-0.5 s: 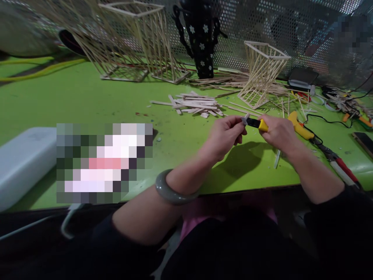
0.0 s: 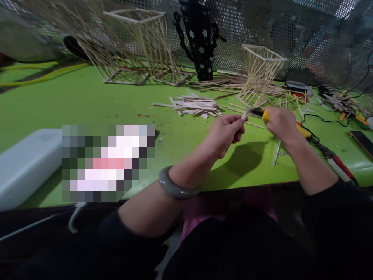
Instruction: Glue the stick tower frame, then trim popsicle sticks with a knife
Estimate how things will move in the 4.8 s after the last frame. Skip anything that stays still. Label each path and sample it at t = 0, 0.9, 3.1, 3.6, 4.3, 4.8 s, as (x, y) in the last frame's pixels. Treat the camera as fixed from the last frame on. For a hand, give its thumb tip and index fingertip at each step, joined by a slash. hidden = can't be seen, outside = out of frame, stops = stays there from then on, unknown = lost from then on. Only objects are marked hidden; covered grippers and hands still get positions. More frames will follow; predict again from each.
yellow and black utility knife: (264, 114) (271, 116) (257, 115) (250, 119) (272, 100) (258, 114)
wooden popsicle stick: (244, 117) (243, 111) (240, 116) (245, 114) (252, 111) (246, 124)
left hand: (245, 123)/(248, 126) (232, 102)/(233, 105) (242, 119)/(243, 127) unknown
right hand: (273, 117)/(268, 113) (252, 120)/(259, 119) (263, 118)/(255, 113) (258, 121)/(252, 117) (267, 106)/(270, 101) (241, 126)/(252, 124)

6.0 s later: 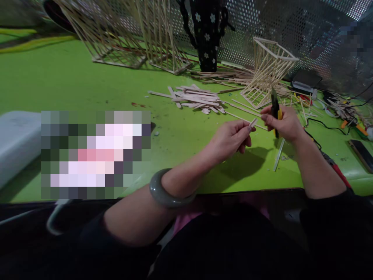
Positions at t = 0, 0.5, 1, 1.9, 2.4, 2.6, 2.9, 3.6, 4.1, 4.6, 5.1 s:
yellow and black utility knife: (276, 113) (277, 117) (273, 119) (293, 112) (250, 142) (256, 131) (260, 124) (263, 122) (263, 126) (272, 117) (264, 124)
wooden popsicle stick: (251, 124) (256, 125) (255, 128) (260, 119) (236, 119) (235, 126) (243, 121) (243, 121) (243, 120) (252, 127) (245, 121)
left hand: (253, 128)/(256, 135) (250, 131)/(252, 138) (250, 132)/(250, 140) (244, 122)/(242, 127) (234, 110)/(235, 110) (237, 115)/(240, 116) (243, 124)/(244, 129) (244, 122)/(248, 127) (245, 123)/(246, 130) (249, 128)/(254, 133) (245, 123)/(249, 130)
right hand: (258, 117)/(261, 117) (256, 121)/(265, 123) (252, 126)/(260, 127) (273, 116)/(281, 118) (245, 138)/(246, 138) (247, 136)/(249, 128) (262, 131)/(257, 123) (267, 126)/(261, 120) (266, 131)/(260, 124) (272, 123)/(269, 116) (267, 129)/(261, 122)

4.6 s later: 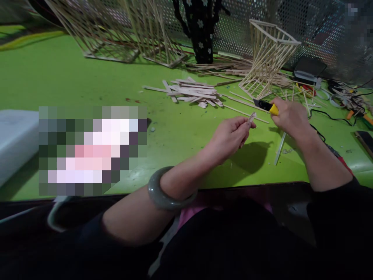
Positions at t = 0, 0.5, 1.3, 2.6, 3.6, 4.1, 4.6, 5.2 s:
yellow and black utility knife: (272, 108) (264, 116) (267, 111) (270, 118) (331, 105) (341, 134) (343, 147) (343, 147)
wooden popsicle stick: (251, 119) (242, 112) (252, 122) (255, 125) (234, 111) (214, 129) (170, 149) (205, 148)
left hand: (247, 120)/(252, 125) (243, 115)/(247, 122) (252, 126)/(253, 134) (252, 130)/(255, 138) (240, 107)/(239, 115) (224, 91)/(228, 99) (160, 85)/(172, 117) (207, 105)/(208, 118)
right hand: (272, 115)/(269, 108) (267, 121)/(261, 114) (247, 122)/(256, 119) (258, 123)/(262, 127) (315, 112)/(325, 106) (322, 128)/(326, 129) (224, 152)/(233, 131) (243, 141)/(249, 123)

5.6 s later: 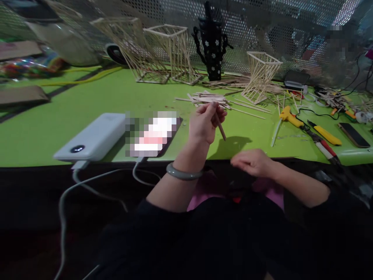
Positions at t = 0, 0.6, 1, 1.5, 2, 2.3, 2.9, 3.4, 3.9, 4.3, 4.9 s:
wooden popsicle stick: (220, 124) (236, 130) (237, 140) (232, 136) (212, 132) (217, 133) (218, 132) (218, 133) (219, 133) stops
wooden popsicle stick: hidden hidden hidden hidden hidden hidden hidden hidden (208, 83) (217, 86) (235, 115)
pile of popsicle sticks: (208, 99) (208, 99) (208, 99) (208, 99) (208, 99) (201, 97) (213, 93) (204, 95) (212, 96) stops
left hand: (218, 97)/(217, 106) (230, 128)/(226, 131) (225, 142)/(225, 147) (219, 141)/(221, 140) (206, 140)/(208, 146) (208, 143)/(215, 143) (209, 144)/(216, 141) (208, 146)/(213, 147) (210, 145)/(214, 147) (210, 143)/(216, 144) (226, 110)/(225, 114)
right hand: (230, 164)/(227, 163) (243, 131)/(243, 133) (248, 138)/(249, 141) (246, 133)/(244, 135) (235, 109)/(232, 107) (214, 106)/(210, 95) (223, 87)/(223, 89) (205, 95)/(210, 95) (211, 87)/(211, 90) (223, 94)/(223, 95) (245, 119)/(243, 122)

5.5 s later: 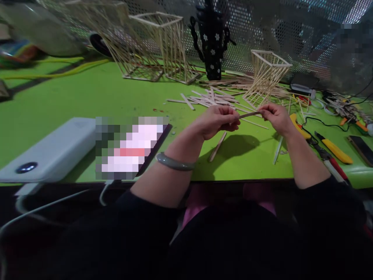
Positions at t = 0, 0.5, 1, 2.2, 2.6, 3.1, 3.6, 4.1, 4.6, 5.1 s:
wooden popsicle stick: (249, 114) (249, 116) (245, 116) (245, 114) (244, 113) (241, 115) (237, 120) (242, 112) (239, 118) (239, 117)
left hand: (242, 119)/(236, 119) (241, 120)/(235, 120) (231, 118)/(235, 122) (232, 111)/(233, 114) (228, 113)/(232, 112) (222, 114)/(230, 113) (223, 116)/(229, 116) (228, 109)/(227, 111) (226, 115)/(228, 119) (230, 107)/(230, 109)
right hand: (256, 112)/(257, 114) (257, 113)/(258, 115) (253, 117)/(254, 117) (253, 117)/(254, 111) (257, 113)/(255, 113) (251, 121)/(248, 122) (248, 126)/(245, 129) (253, 117)/(252, 120) (248, 124)/(244, 125) (243, 124)/(244, 126)

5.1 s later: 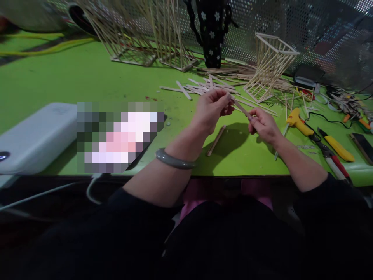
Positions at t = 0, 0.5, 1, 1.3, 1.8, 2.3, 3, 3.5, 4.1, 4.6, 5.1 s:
wooden popsicle stick: (241, 108) (247, 106) (251, 116) (249, 117) (248, 116) (248, 120) (250, 116) (253, 110) (252, 112) (255, 106) (259, 106)
left hand: (231, 97)/(232, 99) (243, 106)/(245, 111) (247, 118)/(247, 125) (244, 120)/(243, 127) (243, 118)/(241, 124) (243, 122)/(242, 127) (245, 118)/(245, 126) (249, 112)/(250, 119) (247, 114)/(248, 118) (250, 109)/(249, 117) (244, 113)/(245, 117)
right hand: (245, 117)/(246, 119) (247, 113)/(249, 118) (251, 112)/(250, 118) (253, 117)/(253, 120) (250, 116)/(251, 118) (252, 119)/(253, 122) (253, 113)/(250, 117) (256, 100)/(253, 112) (253, 106)/(251, 115) (257, 102)/(259, 113) (272, 92)/(272, 99)

